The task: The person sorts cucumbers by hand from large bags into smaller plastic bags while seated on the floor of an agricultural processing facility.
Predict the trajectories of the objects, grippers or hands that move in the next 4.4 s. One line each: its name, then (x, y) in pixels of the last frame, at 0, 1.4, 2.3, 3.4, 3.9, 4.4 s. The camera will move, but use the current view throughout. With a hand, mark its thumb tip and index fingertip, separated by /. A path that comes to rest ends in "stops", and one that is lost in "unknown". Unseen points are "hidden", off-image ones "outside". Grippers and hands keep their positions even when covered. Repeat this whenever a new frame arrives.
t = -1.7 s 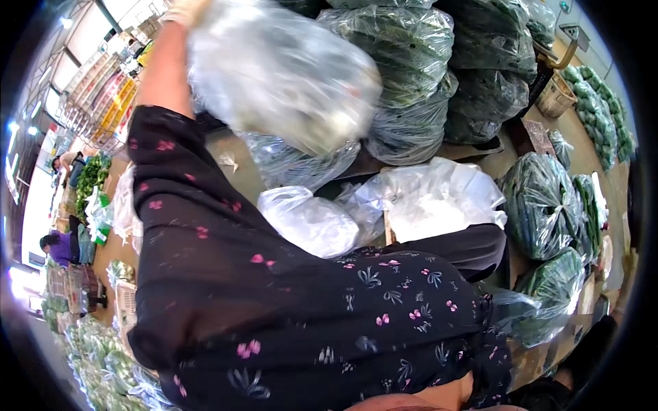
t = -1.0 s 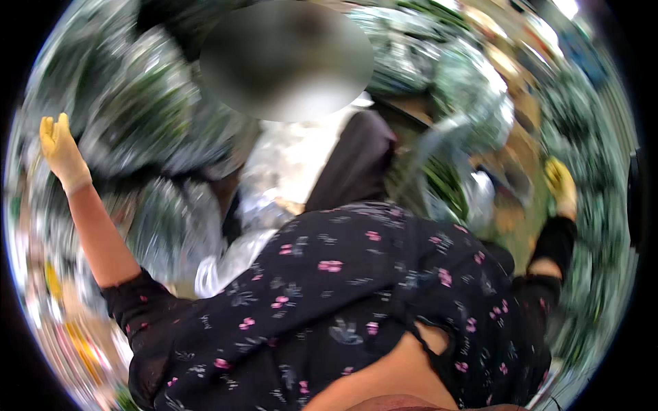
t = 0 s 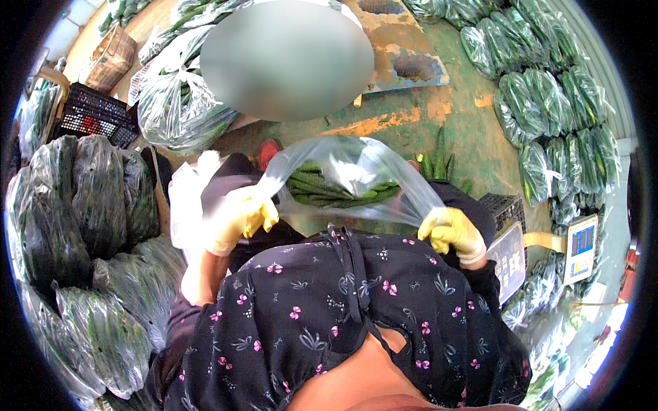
small clear bag of cucumbers: (344, 183) (340, 154) stops
large clear bag of cucumbers: hidden (304, 37) (305, 46) (331, 20) (337, 28) (326, 37)
knife with wooden handle: hidden hidden hidden (417, 7) outside (335, 1)
left hand: (260, 192)/(275, 206) (280, 84)/(284, 92) (244, 63)/(268, 63) (308, 17)/(306, 13) (312, 4)/outside (307, 46)/(289, 48)
right hand: (432, 231)/(427, 238) (357, 102)/(354, 109) (345, 105)/(347, 109) (403, 30)/(406, 32) (337, 3)/outside (342, 29)/(341, 25)

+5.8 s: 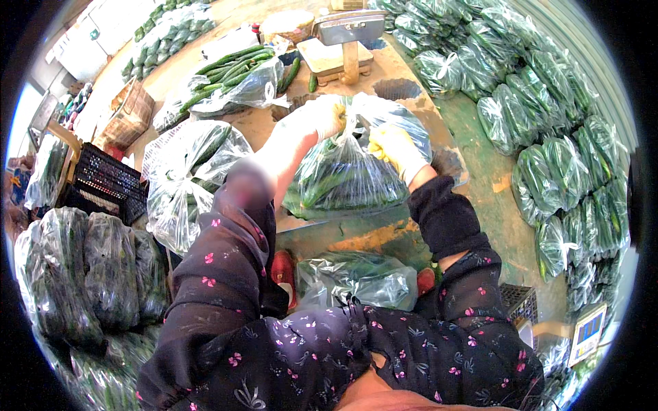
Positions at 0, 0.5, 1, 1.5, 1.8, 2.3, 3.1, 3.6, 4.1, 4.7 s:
large clear bag of cucumbers: (355, 159) (355, 160) (354, 158) (347, 157) (348, 159) (347, 156) (352, 159) (341, 156) (336, 160) (336, 160)
knife with wooden handle: (365, 125) (361, 136) (368, 144) (364, 133) (360, 137) (358, 140) (355, 128) (348, 124) (367, 133) (389, 143)
knotted strip of plastic: (350, 111) (350, 114) (356, 117) (352, 112) (354, 115) (347, 116) (341, 107) (297, 84) (247, 96) (221, 246)
left hand: (346, 120)/(345, 115) (348, 121)/(343, 120) (356, 122)/(354, 117) (349, 122)/(342, 121) (349, 125)/(345, 123) (343, 122)/(340, 118) (338, 117)/(337, 114) (302, 86)/(304, 91) (237, 95)/(245, 105) (217, 229)/(220, 213)
right hand: (369, 131)/(370, 144) (369, 131)/(362, 140) (381, 144)/(368, 150) (376, 135)/(360, 140) (373, 132)/(358, 138) (363, 144)/(356, 149) (362, 128)/(354, 137) (352, 133)/(354, 140) (283, 161)/(294, 161) (404, 153)/(402, 145)

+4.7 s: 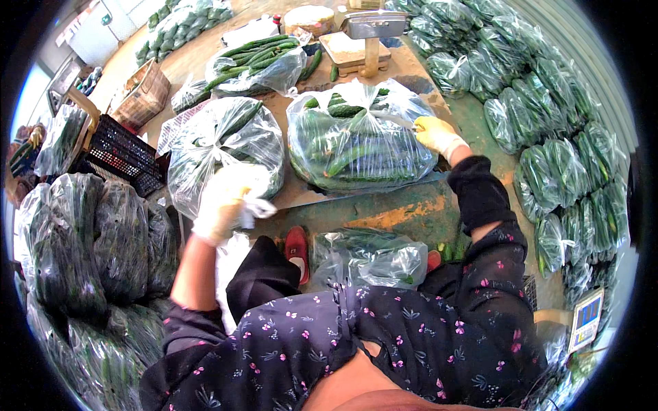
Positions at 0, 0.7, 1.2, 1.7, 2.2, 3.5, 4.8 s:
knife with wooden handle: (405, 125) (395, 118) (368, 77) (380, 131) hidden hidden hidden
knotted strip of plastic: (253, 203) (363, 123) (377, 144) (334, 204) (337, 214) (324, 121) (293, 198)
left hand: (251, 187)/(253, 173) (359, 123)/(353, 119) (373, 143)/(370, 140) (329, 203)/(326, 198) (337, 214)/(334, 207) (317, 124)/(317, 119) (293, 193)/(290, 203)
right hand: (418, 134)/(416, 128) (415, 122)/(413, 118) (375, 102)/(377, 108) (393, 144)/(400, 120) (436, 162)/(444, 158) (423, 112)/(420, 103) (475, 162)/(470, 161)

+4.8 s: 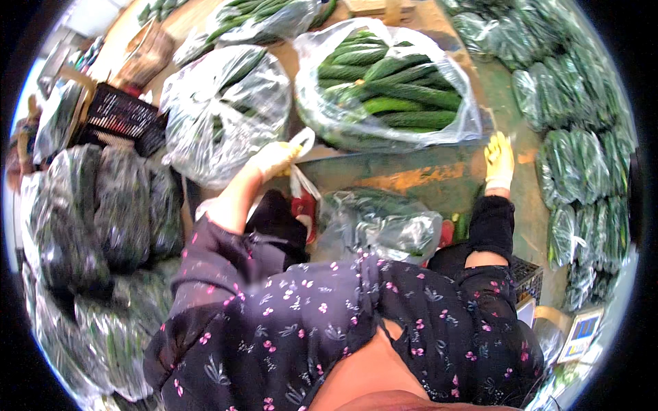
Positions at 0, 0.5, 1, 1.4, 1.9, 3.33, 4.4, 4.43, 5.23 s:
small clear bag of cucumbers: (378, 226) (378, 226) (378, 226) (378, 226) (378, 226) (388, 233) (395, 209) (396, 211) (382, 213)
knife with wooden handle: hidden (466, 155) (452, 144) (448, 140) stops
knotted strip of plastic: (301, 154) (347, 186) (368, 199) (371, 191) (231, 229) hidden hidden hidden hidden
thick dark green cucumber: (411, 95) (411, 95) (411, 95) (411, 95) (411, 95) (411, 95) (403, 91) (403, 91) (435, 136)
left hand: (300, 149)/(298, 159) (330, 161)/(334, 172) (361, 184)/(362, 187) (357, 183)/(359, 181) (206, 237)/(218, 227) (366, 254)/(366, 252) (338, 202)/(352, 174) (338, 203)/(352, 174) (302, 197)/(329, 179)
right hand: (503, 134)/(497, 132) (448, 159)/(448, 159) (445, 143)/(453, 144) (416, 184)/(407, 158) (384, 265)/(377, 220) (470, 228)/(458, 228) (435, 98)/(431, 87) (433, 96)/(430, 87) (454, 129)/(428, 106)

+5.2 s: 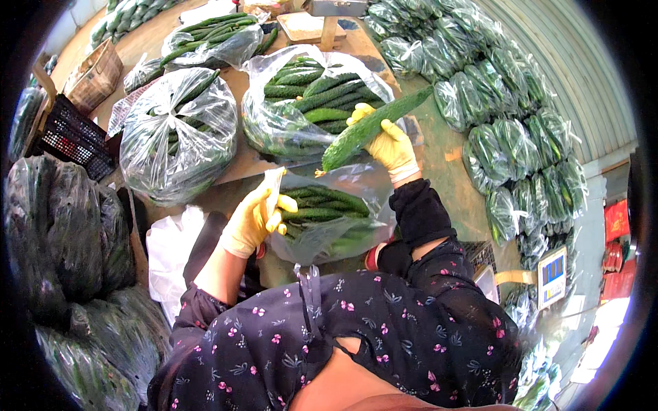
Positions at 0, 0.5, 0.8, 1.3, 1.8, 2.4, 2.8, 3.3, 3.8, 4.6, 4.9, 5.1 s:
small clear bag of cucumbers: (329, 216) (325, 218) (323, 209) (322, 209) (332, 208) (336, 210) (332, 206) (330, 210) (332, 217) (337, 230) (334, 218) (331, 217)
thick dark green cucumber: (372, 126) (429, 152) (512, 186) (437, 244) hidden hidden hidden hidden hidden hidden hidden hidden
long tapered green cucumber: (351, 126) (351, 126) (351, 126) (351, 126) (351, 126) (348, 124) (437, 95) (470, 155) (337, 190) hidden hidden hidden
left hand: (265, 184)/(285, 173) (256, 185)/(278, 174) (253, 180)/(270, 169) (250, 175)/(270, 168) (292, 182)/(301, 167) (293, 191)/(297, 174) (284, 183)/(294, 169) (276, 179)/(289, 166) (250, 193)/(292, 187) (284, 194)/(299, 198) (285, 192)/(300, 185) (286, 191)/(300, 185)
right hand: (387, 121)/(365, 108) (422, 152)/(412, 142) (493, 185)/(488, 186) (421, 252)/(424, 251) (370, 115)/(367, 106) (373, 119)/(370, 110) (442, 105)/(427, 94) (480, 155)/(457, 146) (336, 225)/(326, 201) (271, 193)/(262, 175) (315, 127)/(308, 115) (326, 122)/(316, 88)

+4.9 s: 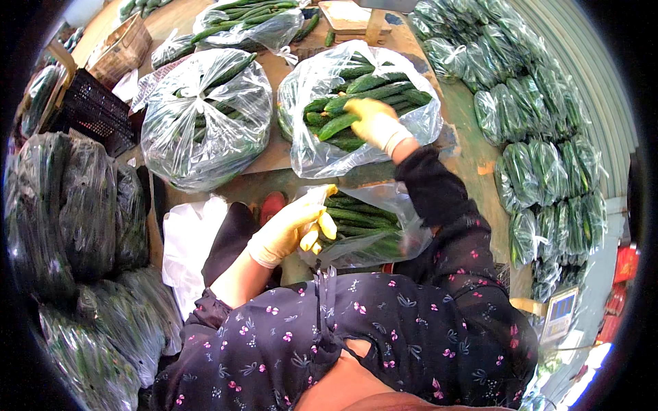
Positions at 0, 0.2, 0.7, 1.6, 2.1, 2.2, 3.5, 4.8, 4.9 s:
small clear bag of cucumbers: (362, 226) (356, 224) (364, 226) (366, 236) (354, 234) (357, 230) (354, 227) (338, 228) (347, 230)
curved light green cucumber: (339, 124) (339, 124) (349, 116) (401, 145) (344, 203) (345, 199) hidden hidden hidden
green cucumber: hidden hidden hidden hidden hidden hidden hidden (338, 117) (366, 98)
left hand: (319, 205)/(333, 194) (320, 205)/(334, 193) (322, 202)/(336, 191) (305, 194)/(325, 182) (292, 192)/(320, 184) (289, 189)/(317, 182) (293, 187)/(316, 177) (308, 188)/(325, 178) (312, 189)/(329, 179)
right hand: (352, 127)/(345, 113) (362, 122)/(354, 85) (369, 116)/(366, 96) (400, 155)/(387, 153) (381, 217)/(384, 200) (408, 233)/(408, 224) (409, 125)/(399, 110) (359, 139)/(358, 115) (375, 127)/(378, 102)

